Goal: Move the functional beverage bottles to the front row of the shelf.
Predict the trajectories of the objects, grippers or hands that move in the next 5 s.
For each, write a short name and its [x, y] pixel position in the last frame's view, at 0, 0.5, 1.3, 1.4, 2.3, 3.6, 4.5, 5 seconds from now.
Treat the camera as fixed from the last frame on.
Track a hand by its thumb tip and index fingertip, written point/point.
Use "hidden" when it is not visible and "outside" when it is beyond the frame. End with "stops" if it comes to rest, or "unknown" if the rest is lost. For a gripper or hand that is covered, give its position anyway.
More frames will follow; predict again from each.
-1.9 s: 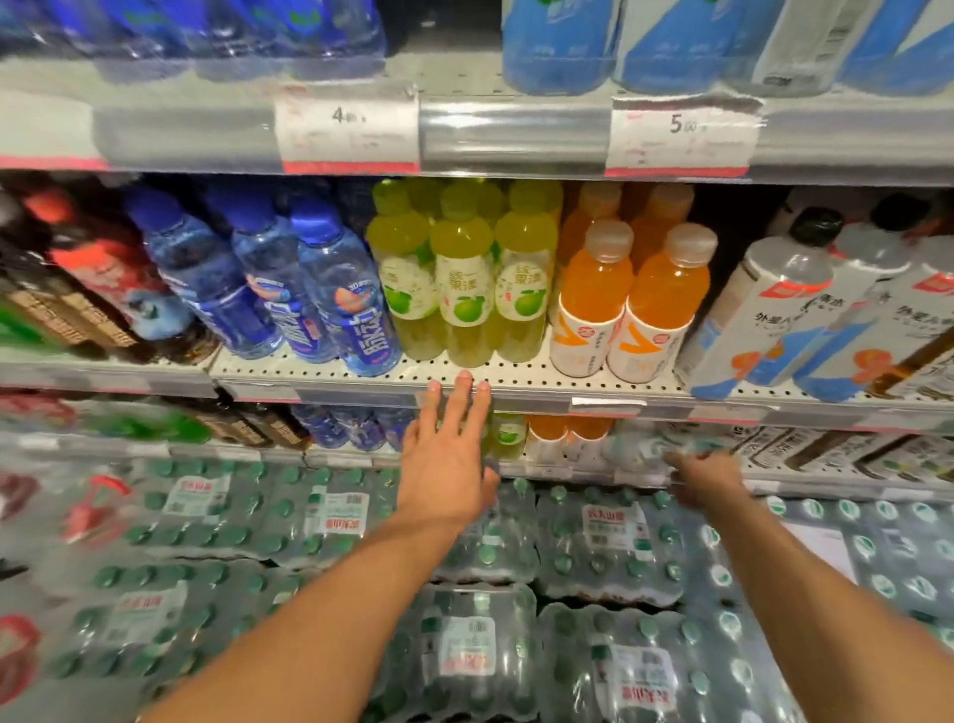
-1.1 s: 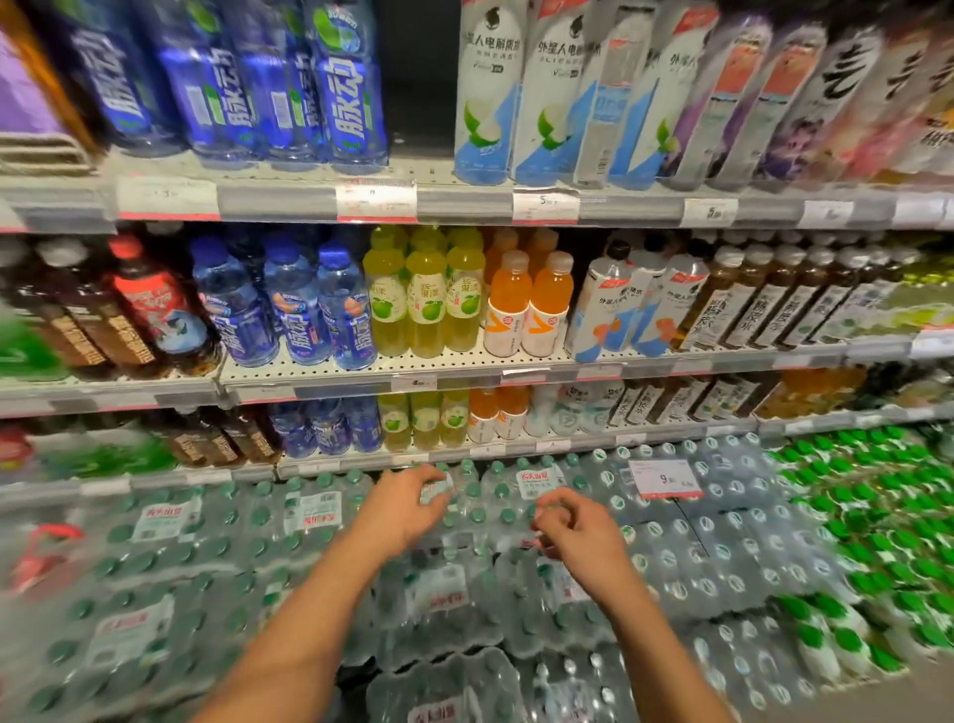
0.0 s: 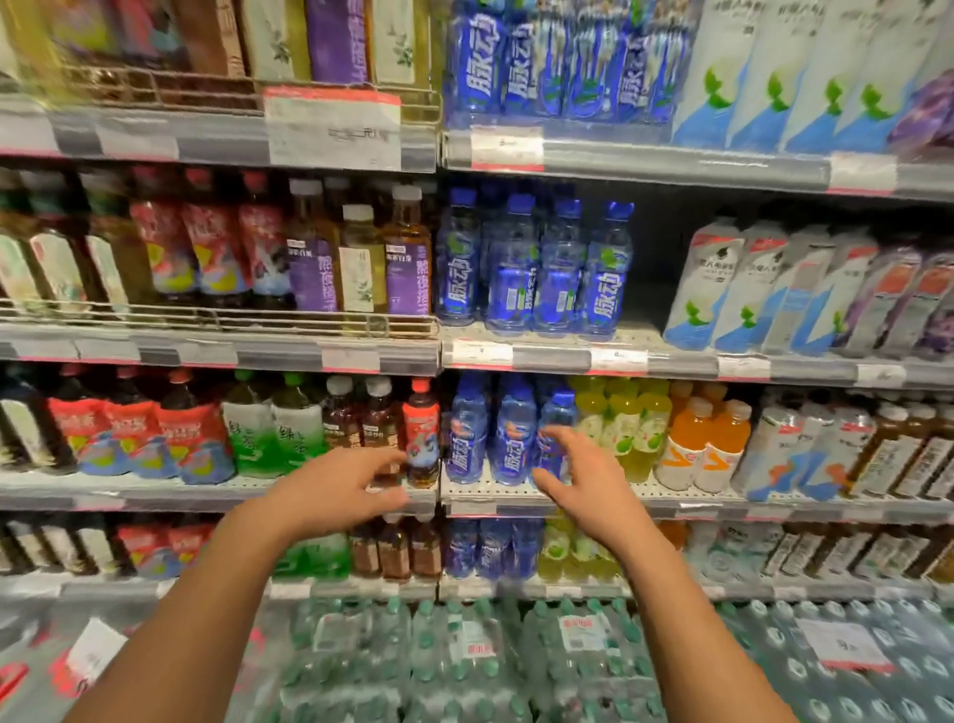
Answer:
red-label iced tea bottle with red cap: [422, 434] [422, 434] [420, 433] [420, 437] [413, 420] [342, 172] [339, 181] [337, 181]
brown-label tea bottle with white cap: [209, 42] [209, 42] [209, 42] [209, 42] [209, 42] [231, 27] [223, 32] outside
left hand: [415, 496]/[414, 454] [351, 443]/[361, 409] [364, 408]/[357, 344] [364, 411]/[359, 345] [355, 406]/[362, 354] outside outside outside
right hand: [532, 475]/[541, 433] [491, 422]/[510, 355] [401, 417]/[423, 392] [398, 418]/[423, 401] [394, 380]/[411, 362] [297, 82]/[313, 86] [302, 90]/[318, 97] [302, 89]/[316, 89]

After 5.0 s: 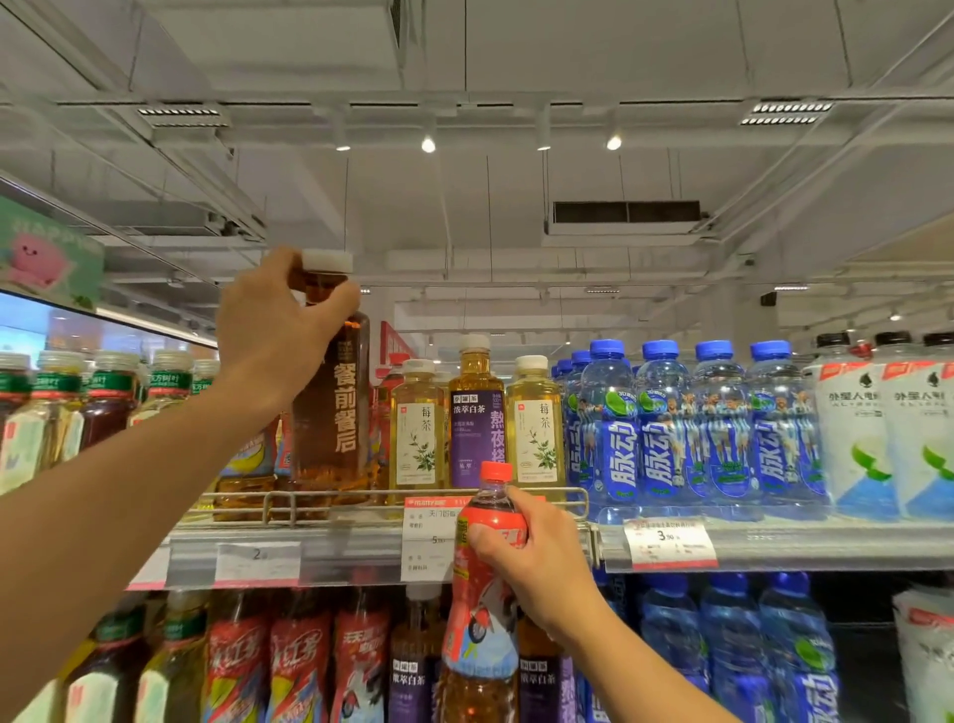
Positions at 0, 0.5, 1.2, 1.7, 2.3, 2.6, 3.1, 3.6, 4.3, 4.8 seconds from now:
red-label iced tea bottle with red cap: [481, 604] [491, 611] [452, 588] [357, 387] [363, 421] [370, 421] [361, 420] stops
brown-label tea bottle with white cap: [331, 388] [267, 620] [257, 635] [265, 636] [257, 640] [256, 639] [257, 625] outside outside outside
left hand: [356, 283]/[323, 273] [296, 505]/[270, 491] [280, 530]/[259, 518] [274, 523]/[255, 518] [270, 526]/[254, 519] [273, 525]/[257, 516] [278, 518]/[257, 514] [359, 635]/[331, 610] outside outside
right hand: [467, 524]/[470, 510] [466, 523]/[471, 503] [405, 516]/[418, 501] [297, 329]/[344, 319] [303, 382]/[352, 367] [320, 381]/[364, 354] [333, 416]/[344, 373] outside/[343, 659] outside outside

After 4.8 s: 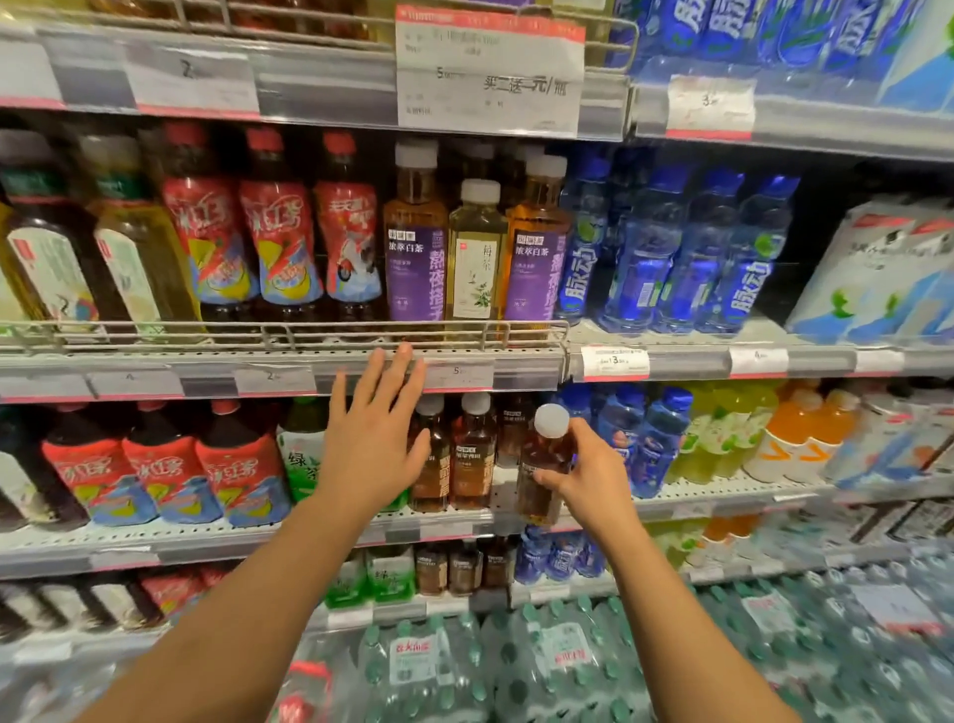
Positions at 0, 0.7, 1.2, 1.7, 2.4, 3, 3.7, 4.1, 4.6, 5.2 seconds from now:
brown-label tea bottle with white cap: [544, 467] [519, 453] [519, 451] [525, 455] [522, 433] stops
pale yellow tea bottle with white leaf-print label: [475, 264] [475, 264] [475, 264] [475, 264] [475, 264] [477, 279] [598, 355] [598, 350] [601, 328] [602, 336]
left hand: [428, 427]/[414, 361] [423, 435]/[416, 364] [424, 435]/[417, 365] [426, 440]/[419, 366] [424, 457]/[418, 375] [425, 460]/[419, 377] [421, 465]/[421, 393] [503, 162]/[507, 168] outside outside
right hand: [531, 478]/[551, 435] [501, 431]/[536, 406] [509, 410]/[536, 419] [513, 420]/[531, 409] [472, 217]/[497, 148] [456, 264]/[496, 207] [602, 297]/[602, 300] [591, 309]/[596, 310] [590, 310]/[601, 304] [596, 304]/[603, 298]

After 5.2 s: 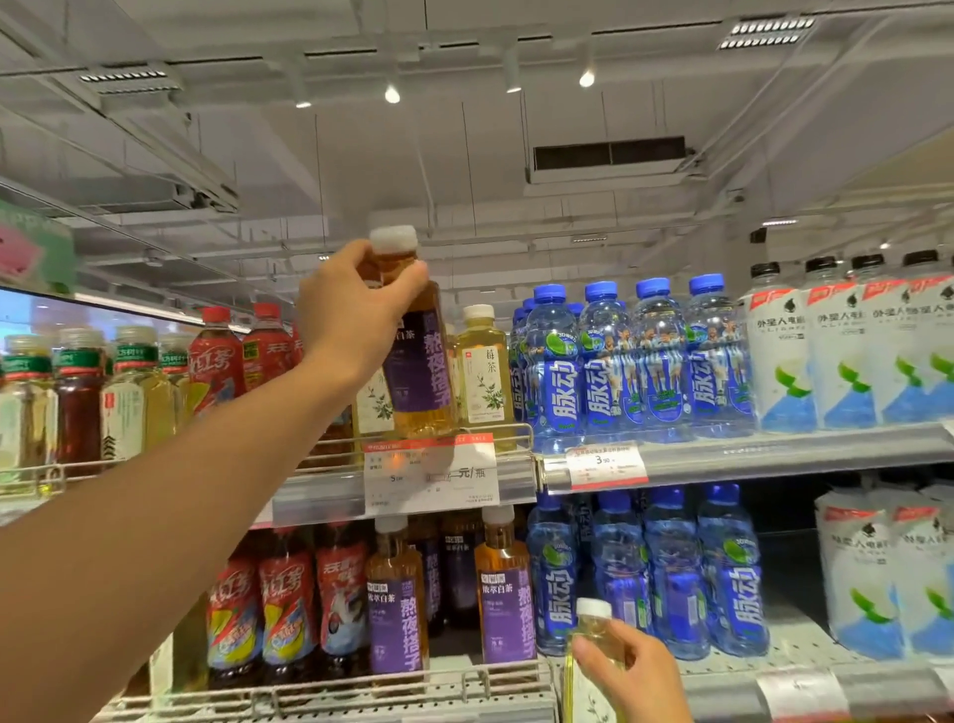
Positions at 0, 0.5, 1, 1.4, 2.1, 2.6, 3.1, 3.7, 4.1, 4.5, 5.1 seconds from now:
pale yellow tea bottle with white leaf-print label: [592, 678] [581, 712] [480, 504] [407, 338] [417, 375] [431, 375] stops
purple-label white tea bottle: [413, 340] [385, 677] outside outside outside outside outside [412, 720] [438, 622] [434, 607] [443, 605]
left hand: [424, 259]/[402, 258] [406, 579]/[405, 543] outside/[370, 669] outside/[364, 681] outside/[361, 683] outside/[364, 688] outside/[363, 698] [420, 629]/[405, 613] [376, 571]/[364, 535] [397, 558]/[367, 522] [405, 560]/[375, 537]
right hand: [567, 644]/[576, 634] [544, 668]/[562, 657] [444, 472]/[454, 426] [375, 301]/[410, 277] [393, 357]/[405, 314] [417, 352]/[427, 331] [401, 403]/[396, 377] outside/[404, 655] [406, 634]/[445, 564] [408, 599]/[440, 540] [416, 584]/[453, 558]

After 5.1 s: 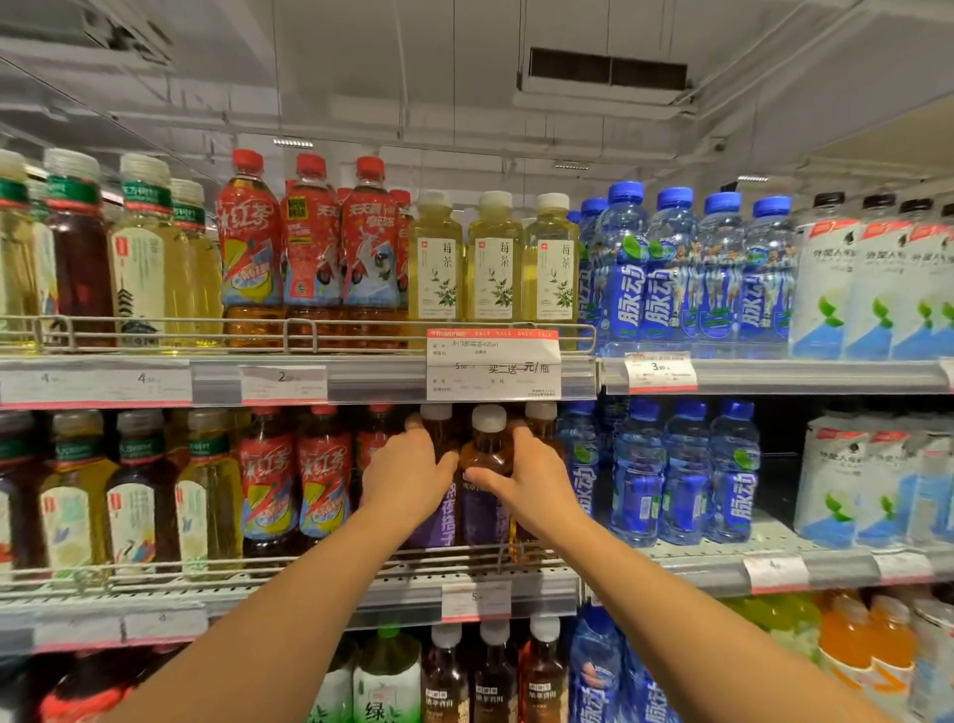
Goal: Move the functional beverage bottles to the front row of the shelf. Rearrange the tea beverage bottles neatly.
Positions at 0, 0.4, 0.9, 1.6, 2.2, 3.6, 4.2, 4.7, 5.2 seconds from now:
left hand: [451, 447]/[416, 425] [450, 448]/[422, 439] [452, 448]/[423, 440] [452, 459]/[420, 421] [407, 575]/[422, 554] outside outside outside outside
right hand: [467, 468]/[498, 448] [474, 466]/[498, 442] [530, 465]/[560, 446] [536, 485]/[561, 450] [491, 589]/[493, 559] [189, 456]/[213, 369] [174, 447]/[212, 379] outside/[38, 133] outside/[36, 188]

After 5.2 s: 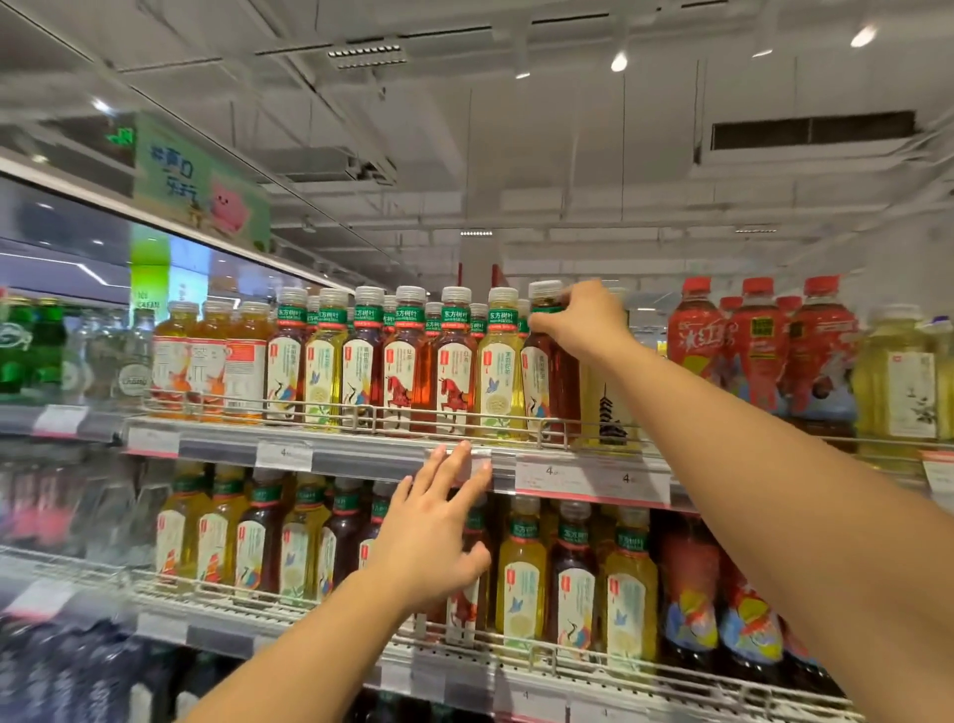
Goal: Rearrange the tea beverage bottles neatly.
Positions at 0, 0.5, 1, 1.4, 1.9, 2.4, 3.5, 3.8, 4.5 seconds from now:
dark oolong tea bottle with green neck band: [547, 365] [566, 335] [500, 456] [488, 482] [485, 485] [483, 487] [386, 463] [337, 420] [309, 313]
yellow jasmine tea bottle with green neck band: [326, 361] [326, 361] [326, 361] [326, 361] [321, 364] [313, 352] [221, 513] [223, 520] [220, 506]
left hand: [486, 539]/[489, 457] [479, 541]/[489, 458] [382, 450]/[401, 435] [317, 331]/[305, 292] [347, 318]/[319, 311] [337, 303]/[310, 304] [262, 447]/[249, 442] [253, 458]/[259, 445] [256, 442]/[250, 429]
right hand: [526, 319]/[550, 318] [567, 281]/[586, 275] [493, 370]/[488, 383] [476, 402]/[474, 393] [476, 396]/[476, 385] [470, 399]/[472, 389] [353, 393]/[365, 388] [302, 350]/[315, 356] [282, 259]/[312, 256]

